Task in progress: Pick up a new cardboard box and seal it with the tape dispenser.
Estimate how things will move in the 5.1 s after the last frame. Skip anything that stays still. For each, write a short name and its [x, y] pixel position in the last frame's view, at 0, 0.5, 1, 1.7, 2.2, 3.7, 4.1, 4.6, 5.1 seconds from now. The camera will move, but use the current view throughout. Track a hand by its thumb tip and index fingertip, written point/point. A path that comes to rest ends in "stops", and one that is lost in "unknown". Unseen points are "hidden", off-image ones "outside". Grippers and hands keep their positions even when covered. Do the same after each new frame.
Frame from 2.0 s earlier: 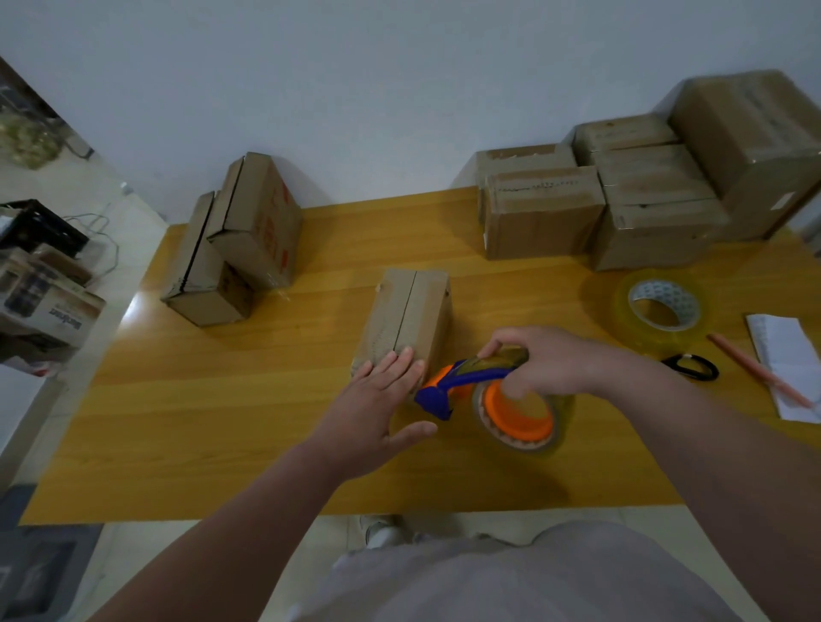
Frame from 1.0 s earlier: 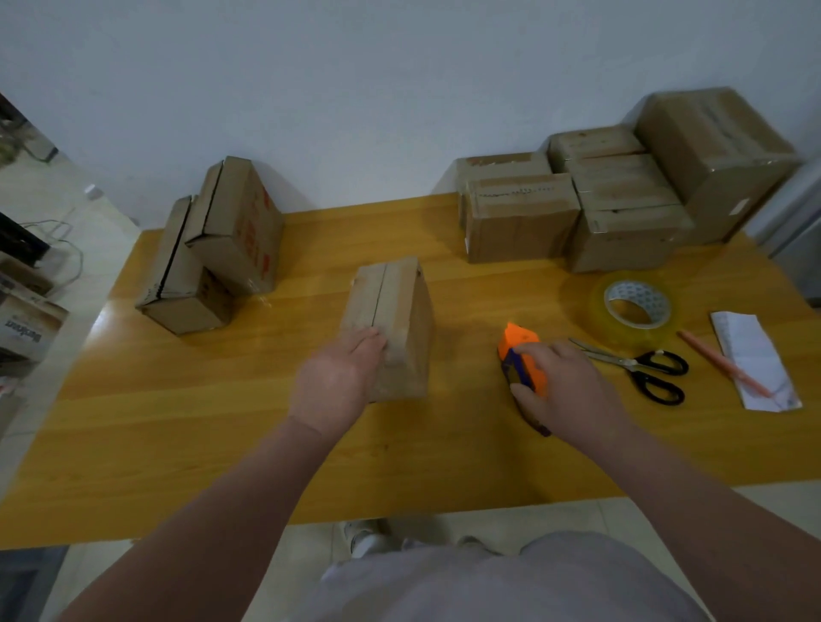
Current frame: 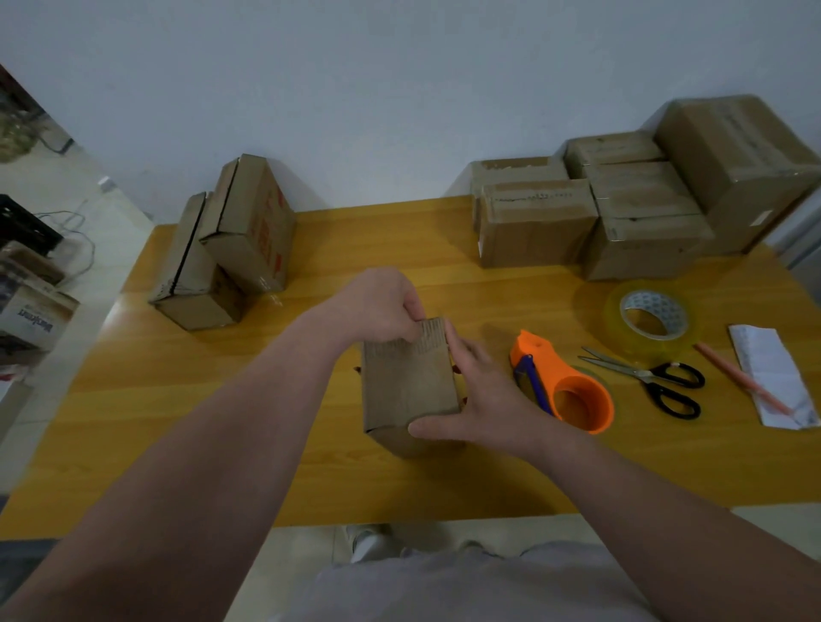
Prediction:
small plain cardboard box: [409, 385] [416, 405] [416, 414] [428, 415] [433, 413] [452, 384] stops
left hand: [417, 328]/[424, 324] [432, 351]/[452, 342] [441, 365]/[461, 324] [414, 360]/[388, 327] [415, 356]/[417, 316] [452, 423]/[442, 349] [446, 431]/[444, 359] stops
right hand: [408, 425]/[447, 312] [459, 365]/[452, 347] [446, 358]/[465, 361] [418, 341]/[429, 305] [431, 309]/[431, 321] [441, 337]/[416, 319] [455, 415]/[453, 313] [464, 419]/[430, 303] [465, 413]/[439, 297]

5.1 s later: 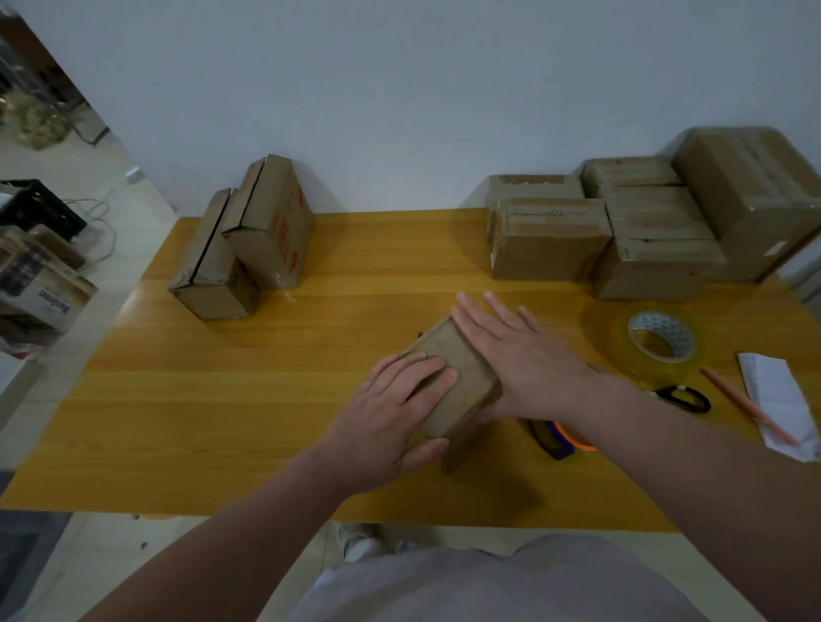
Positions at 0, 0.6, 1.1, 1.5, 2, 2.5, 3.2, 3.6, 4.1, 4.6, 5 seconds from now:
small plain cardboard box: [458, 389] [460, 403] [408, 377] [334, 362] [329, 347] [373, 323] [399, 316] [349, 326] stops
orange and blue tape dispenser: [562, 432] [562, 432] [562, 432] [562, 432] [562, 432] [539, 380] [528, 316] [450, 291] [392, 317] [451, 375] [461, 386]
left hand: [448, 432]/[450, 367] [445, 438]/[450, 367] [404, 395]/[407, 330] [314, 350]/[317, 335] [333, 328]/[338, 321] [389, 325]/[382, 314] [401, 315]/[395, 307] [393, 267]/[411, 297] [374, 318]/[372, 313] [344, 346]/[342, 359] [348, 353]/[347, 372]
right hand: [468, 418]/[450, 302] [475, 413]/[448, 306] [449, 396]/[457, 299] [414, 363]/[421, 355] [422, 353]/[426, 352] [496, 370]/[505, 366] [555, 310]/[558, 294] [462, 328]/[494, 263] [435, 356]/[437, 283] [475, 422]/[471, 341] [495, 431]/[475, 349]

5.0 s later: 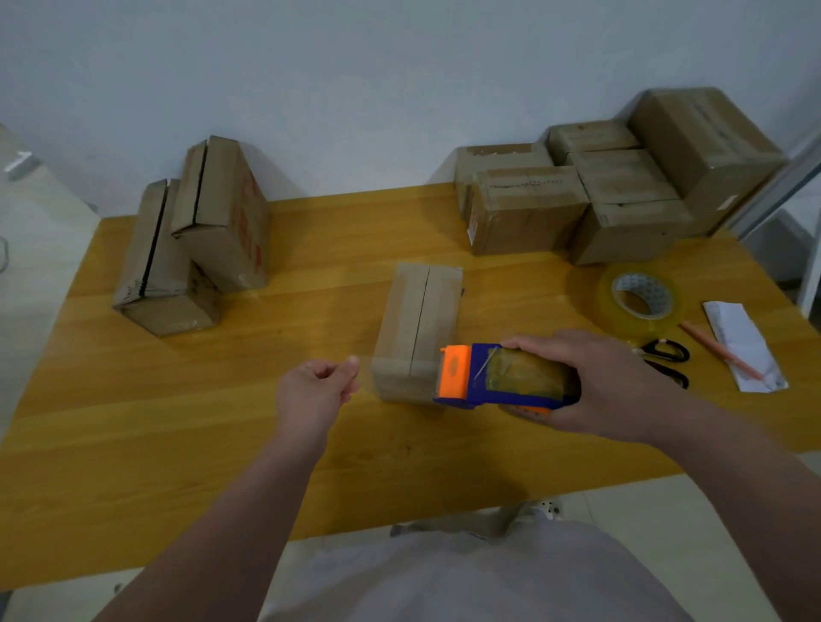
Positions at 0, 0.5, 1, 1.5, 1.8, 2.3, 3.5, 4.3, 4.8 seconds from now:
small plain cardboard box: [417, 331] [417, 331] [415, 327] [402, 314] [411, 304] [415, 304] [426, 314] [400, 321] [419, 361]
orange and blue tape dispenser: [507, 378] [502, 389] [490, 390] [456, 384] [464, 383] [504, 391] [505, 426] [551, 371] [565, 358]
left hand: [351, 354]/[354, 374] [364, 363]/[370, 387] [363, 353]/[376, 353] [413, 406]/[399, 337] [414, 422]/[408, 345] [419, 428]/[412, 346] [414, 422]/[417, 340] [362, 275]/[369, 284] [429, 314]/[430, 267]
right hand: [525, 414]/[496, 334] [525, 416]/[505, 335] [504, 420]/[494, 338] [466, 414]/[464, 333] [471, 416]/[473, 331] [508, 431]/[504, 349] [493, 411]/[474, 395] [516, 342]/[520, 300] [452, 376]/[444, 332]

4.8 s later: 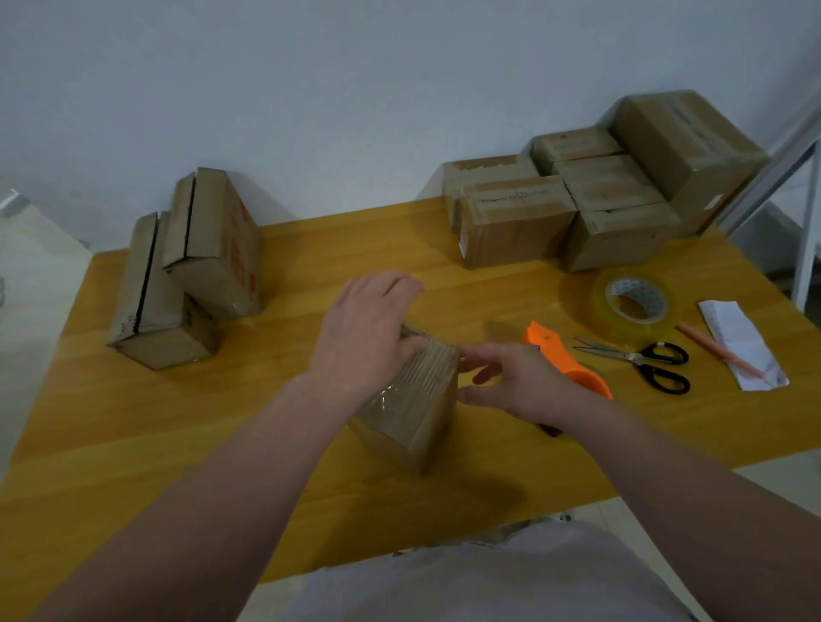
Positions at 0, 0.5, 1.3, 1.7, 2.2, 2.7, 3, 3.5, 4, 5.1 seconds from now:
left hand: [424, 336]/[421, 288] [414, 426]/[420, 365] [405, 423]/[420, 370] [401, 376]/[402, 352] [410, 368]/[411, 312] [414, 368]/[427, 323] [408, 380]/[408, 373] [406, 422]/[403, 381] [409, 424]/[401, 377] [419, 410]/[406, 382]
right hand: [451, 397]/[440, 351] [441, 396]/[436, 357] [437, 351]/[451, 393] [416, 314]/[430, 317] [433, 302]/[433, 318] [430, 322]/[426, 321] [455, 317]/[439, 315] [415, 380]/[415, 312] [425, 460]/[398, 317] [456, 391]/[441, 352]

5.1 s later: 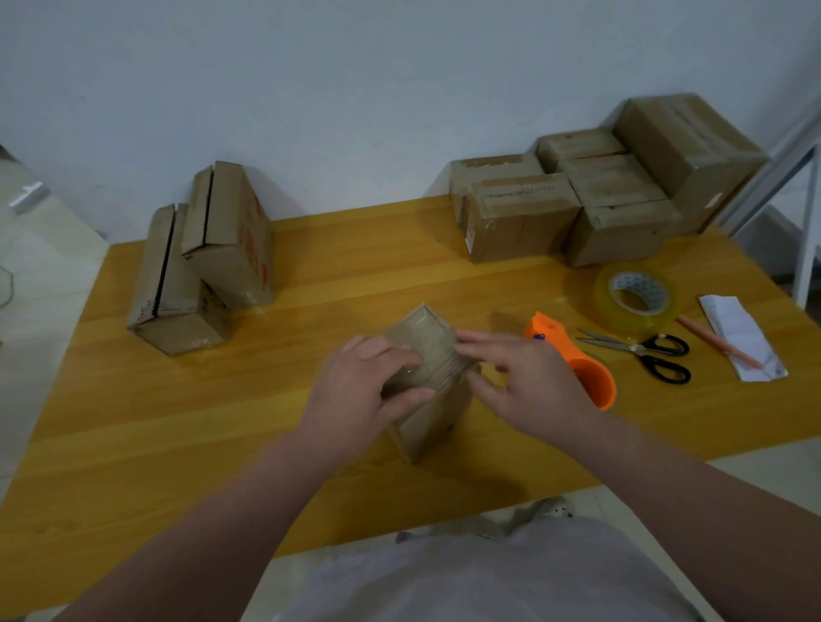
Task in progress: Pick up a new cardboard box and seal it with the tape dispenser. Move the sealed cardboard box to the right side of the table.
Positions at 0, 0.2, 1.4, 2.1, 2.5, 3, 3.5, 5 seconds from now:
small plain cardboard box: [431, 378] [426, 381] [439, 306] [524, 251] [546, 244] stops
cardboard box with red print: [230, 233] [230, 233] [230, 233] [230, 233] [230, 233] [230, 233] [229, 224] [431, 357]
left hand: [430, 385]/[417, 362] [424, 314]/[411, 317] [388, 265]/[413, 297] [467, 236]/[452, 233] [508, 249]/[493, 235] [380, 243]/[368, 232] [249, 237]/[201, 210] [427, 381]/[410, 306]
right hand: [465, 370]/[451, 333] [459, 341]/[458, 337] [409, 324]/[469, 253] [531, 269]/[504, 203] [527, 263]/[493, 211] [473, 271]/[457, 215] [350, 301]/[347, 267] [556, 387]/[560, 356]

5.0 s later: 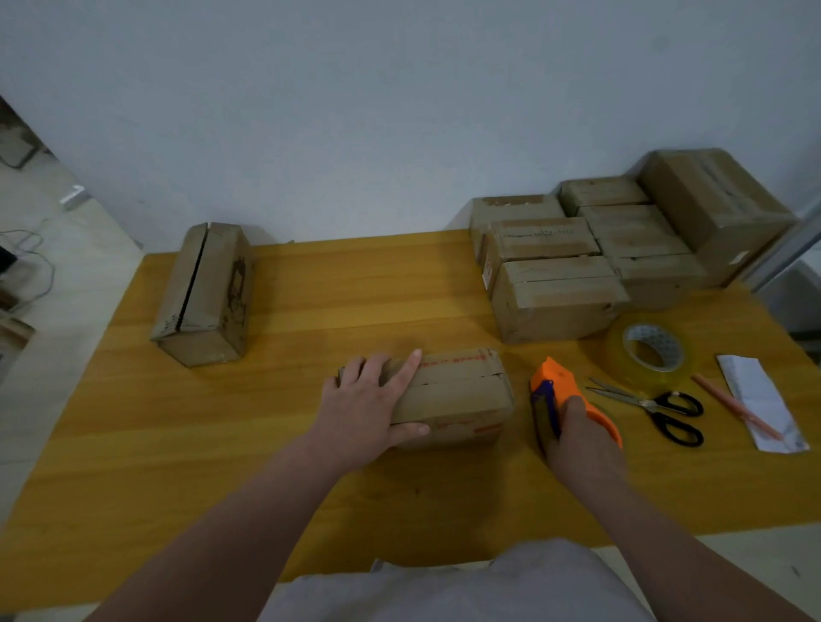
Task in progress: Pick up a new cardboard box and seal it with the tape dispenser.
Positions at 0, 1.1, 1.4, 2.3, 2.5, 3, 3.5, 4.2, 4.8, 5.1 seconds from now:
orange and blue tape dispenser: [571, 410] [445, 353] [447, 356] [436, 358] [449, 356] [425, 362] [422, 362] [435, 361] [553, 385] [552, 387]
cardboard box with red print: [436, 398] [432, 417] [432, 419] [425, 417] [425, 417] [425, 417] [425, 417] [436, 417] [443, 412] [425, 410]
left hand: [429, 423]/[419, 346] [383, 442]/[383, 395] [389, 439]/[389, 384] [356, 357]/[356, 359] [308, 361]/[308, 371] [321, 376]/[323, 400] [327, 389]/[341, 378] [411, 409]/[384, 339] [443, 410]/[391, 336] [522, 439]/[466, 349]
right hand: [560, 438]/[567, 407] [469, 383]/[462, 318] [464, 387]/[459, 321] [459, 389]/[442, 321] [470, 380]/[443, 318] [430, 396]/[414, 327] [426, 395]/[415, 329] [454, 395]/[432, 320] [580, 415]/[546, 343] [581, 412]/[548, 342]

